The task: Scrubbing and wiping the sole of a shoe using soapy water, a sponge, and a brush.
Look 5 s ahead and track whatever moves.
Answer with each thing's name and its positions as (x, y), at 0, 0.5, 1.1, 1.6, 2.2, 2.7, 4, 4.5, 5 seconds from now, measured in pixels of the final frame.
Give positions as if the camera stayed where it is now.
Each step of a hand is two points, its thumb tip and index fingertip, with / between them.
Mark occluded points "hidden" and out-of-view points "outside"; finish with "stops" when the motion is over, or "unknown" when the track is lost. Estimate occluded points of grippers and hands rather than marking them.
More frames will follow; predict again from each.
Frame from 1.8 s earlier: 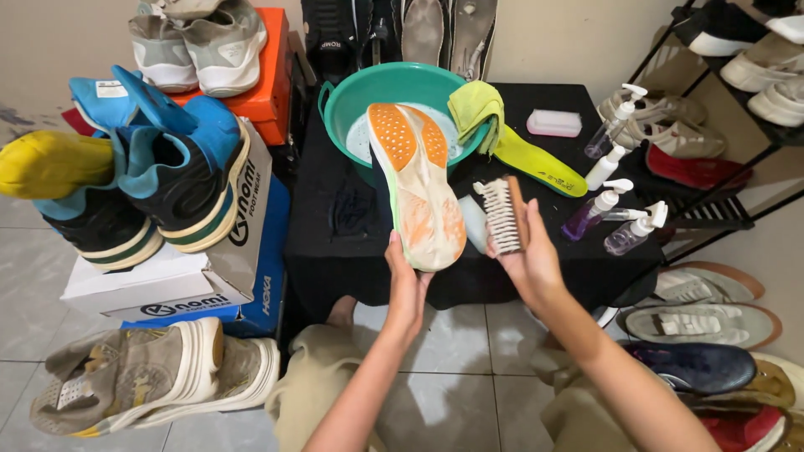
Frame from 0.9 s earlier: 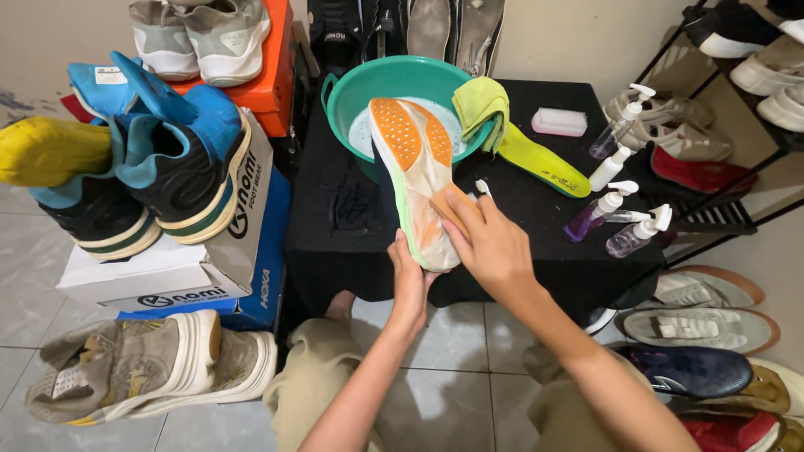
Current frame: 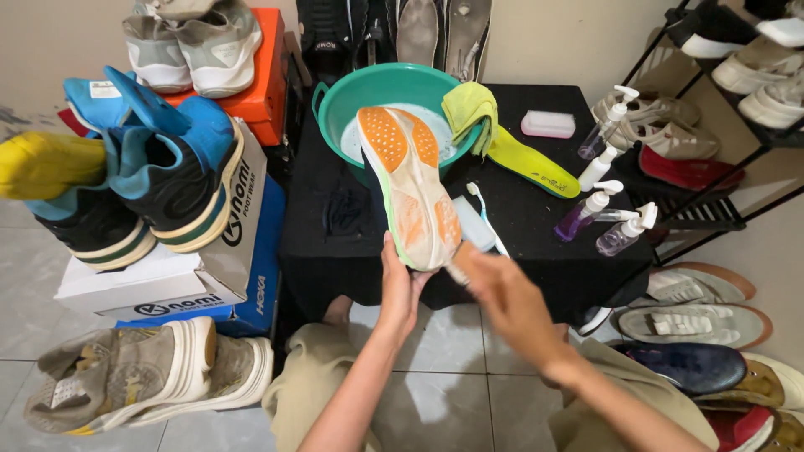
running shoe with orange and white sole: (408, 187) (386, 186) (386, 183) (399, 180) stops
wooden scrub brush with white bristles: (467, 266) (456, 118) (420, 151) (420, 112) (440, 118) (452, 115) (509, 230) (507, 219) (430, 190)
left hand: (385, 229)/(401, 232) (374, 238)/(383, 230) (370, 233)/(387, 224) (394, 231)/(409, 217) (391, 226)/(408, 217) (389, 227)/(406, 218) (388, 217)/(416, 225) (388, 215)/(418, 223) (388, 212)/(420, 218)
right hand: (471, 287)/(475, 256) (457, 98)/(461, 108) (416, 151)/(423, 141) (417, 123)/(428, 100) (438, 130)/(445, 105) (447, 129)/(459, 105) (519, 210)/(503, 222) (520, 203)/(502, 212) (428, 205)/(427, 173)

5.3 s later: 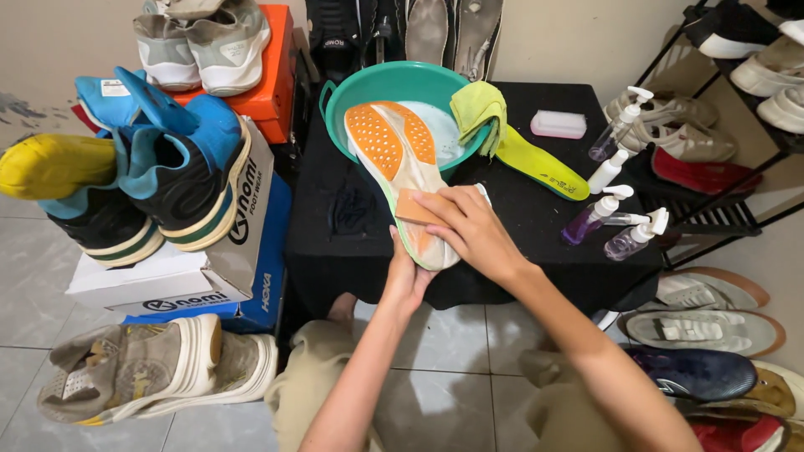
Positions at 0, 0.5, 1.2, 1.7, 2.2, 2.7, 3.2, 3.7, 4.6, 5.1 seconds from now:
wooden scrub brush with white bristles: (425, 210) (446, 246) (525, 215) (431, 141) (423, 147) (435, 116) (438, 90) (407, 143) (444, 249) (432, 120)
left hand: (390, 223)/(419, 221) (395, 225)/(425, 221) (387, 221)/(420, 218) (374, 215)/(408, 216) (372, 217)/(409, 216) (374, 213)/(409, 215) stops
right hand: (425, 228)/(417, 199) (447, 263)/(439, 236) (549, 209)/(523, 196) (423, 129)/(432, 122) (416, 144)/(422, 135) (428, 108)/(436, 106) (437, 105)/(435, 81) (417, 155)/(403, 123) (451, 257)/(433, 246) (434, 120)/(440, 98)

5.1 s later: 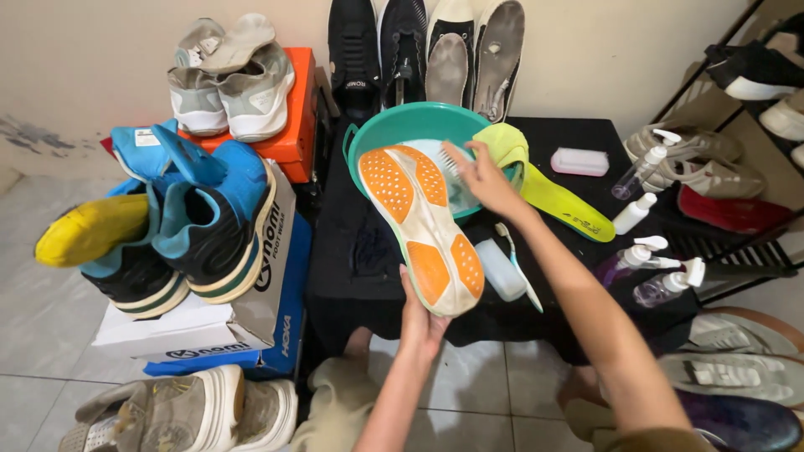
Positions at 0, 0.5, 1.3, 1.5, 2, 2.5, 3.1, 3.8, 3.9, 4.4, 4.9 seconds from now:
running shoe with orange and white sole: (421, 227) (420, 228) (423, 226) (423, 227) (419, 226) (421, 226) (421, 224) (432, 216) (436, 210) (378, 100) (378, 104)
wooden scrub brush with white bristles: (455, 164) (451, 193) (479, 140) (469, 175) (488, 287) (520, 146) (503, 196) (537, 250) (535, 248) (529, 183) (538, 244)
left hand: (401, 265)/(434, 266) (399, 263)/(433, 264) (404, 262)/(435, 262) (406, 263)/(437, 263) (406, 262)/(439, 259) (404, 266)/(441, 261) (404, 259)/(441, 258) (407, 256)/(411, 253) (412, 249)/(411, 242) (361, 144)/(366, 141) (359, 143)/(373, 141)
right hand: (457, 165)/(463, 141) (451, 208)/(448, 183) (469, 160)/(487, 132) (469, 196)/(473, 159) (500, 303)/(480, 281) (511, 162)/(533, 124) (499, 211)/(517, 156) (539, 253)/(548, 232) (539, 250)/(546, 231) (516, 195)/(538, 168) (549, 240)/(543, 245)

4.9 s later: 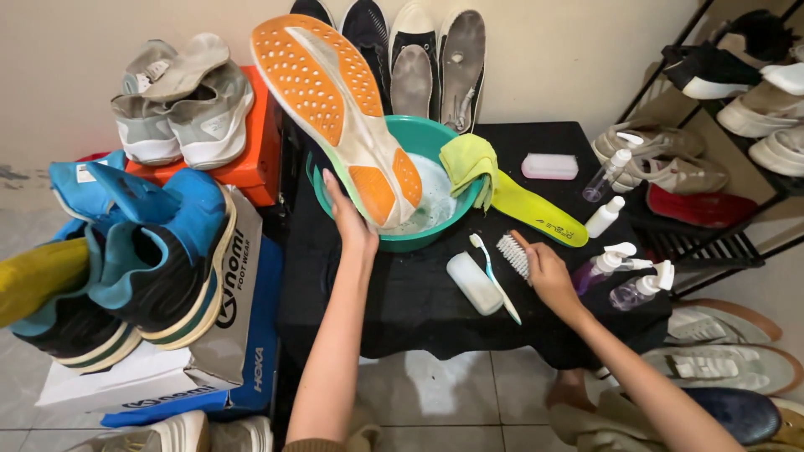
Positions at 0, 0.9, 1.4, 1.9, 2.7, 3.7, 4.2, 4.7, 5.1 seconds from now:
running shoe with orange and white sole: (342, 123) (397, 100) (389, 95) (390, 96) (395, 100) (424, 98) (427, 96) (410, 96) (407, 105)
left hand: (324, 166)/(341, 161) (388, 171)/(359, 162) (386, 171)/(388, 166) (372, 168)/(389, 164) (373, 174)/(388, 165) (404, 156)/(409, 154) (397, 161)/(414, 153) (383, 167)/(406, 156) (392, 181)/(405, 170)
right hand: (528, 250)/(523, 255) (422, 154)/(426, 128) (409, 132)/(418, 120) (394, 134)/(428, 117) (395, 138)/(431, 118) (424, 128)/(445, 119) (426, 120)/(450, 114) (402, 138)/(442, 114) (399, 156)/(438, 132)

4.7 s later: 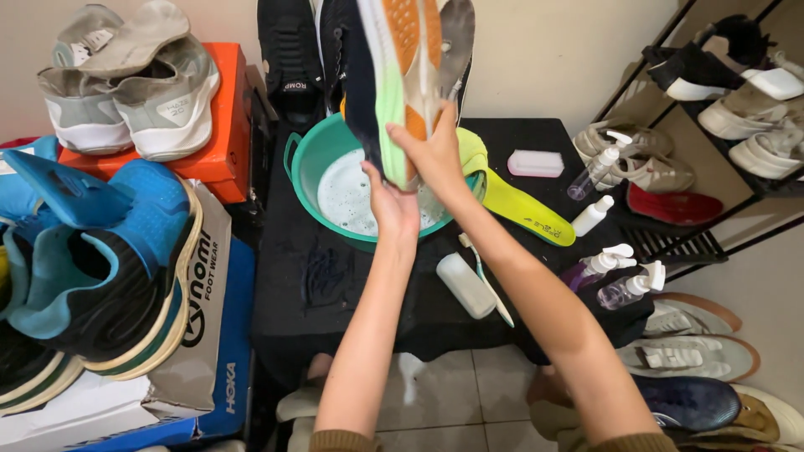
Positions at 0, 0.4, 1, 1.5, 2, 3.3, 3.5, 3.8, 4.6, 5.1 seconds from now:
running shoe with orange and white sole: (393, 82) (388, 92) (389, 99) (403, 147) (430, 218) (378, 235) (381, 240) (388, 234) (376, 237) (380, 235)
pump bottle of dark purple liquid: (592, 270) (592, 270) (592, 270) (592, 270) (592, 270) (592, 270) (572, 271) (590, 276) (459, 294) (459, 285)
left hand: (362, 160)/(386, 147) (369, 174)/(382, 163) (365, 168)/(406, 164) (396, 214)/(397, 206) (430, 299)/(375, 273) (359, 304)/(373, 289) (365, 303)/(374, 289) (369, 302)/(377, 288) (374, 310)/(388, 295) (387, 305)/(379, 292)
right hand: (384, 128)/(429, 103) (381, 148)/(423, 123) (393, 148)/(435, 128) (396, 191)/(446, 174) (406, 265)/(455, 248) (576, 267)/(624, 245) (566, 263)/(583, 254) (578, 262)/(595, 256) (441, 284)/(450, 246) (445, 272)/(444, 246)

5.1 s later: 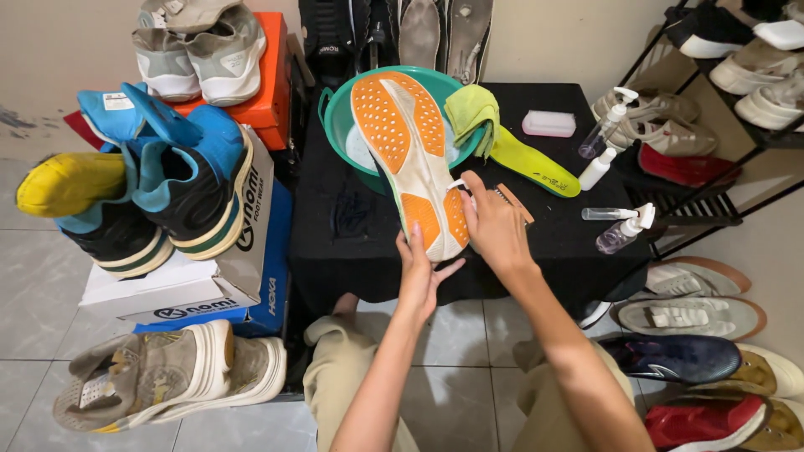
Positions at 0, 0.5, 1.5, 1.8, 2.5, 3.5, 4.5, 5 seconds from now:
running shoe with orange and white sole: (410, 166) (419, 164) (419, 161) (418, 160) (369, 147) (371, 145) stops
wooden scrub brush with white bristles: (514, 206) (514, 206) (517, 203) (512, 203) (419, 120) (412, 148) (423, 87) (418, 100)
pump bottle of dark purple liquid: (475, 207) (577, 204) stops
left hand: (413, 219)/(408, 221) (410, 218)/(403, 220) (441, 225)/(411, 217) (439, 225)/(411, 212) (389, 204)/(373, 193) (386, 199)/(375, 191) (391, 197)/(377, 192) (394, 195)/(376, 190)
right hand: (463, 196)/(463, 175) (574, 177)/(592, 167) (508, 219)/(526, 186) (508, 219)/(520, 208) (414, 130)/(419, 124) (412, 165)/(415, 145) (410, 102)/(436, 85) (412, 114)/(434, 94)

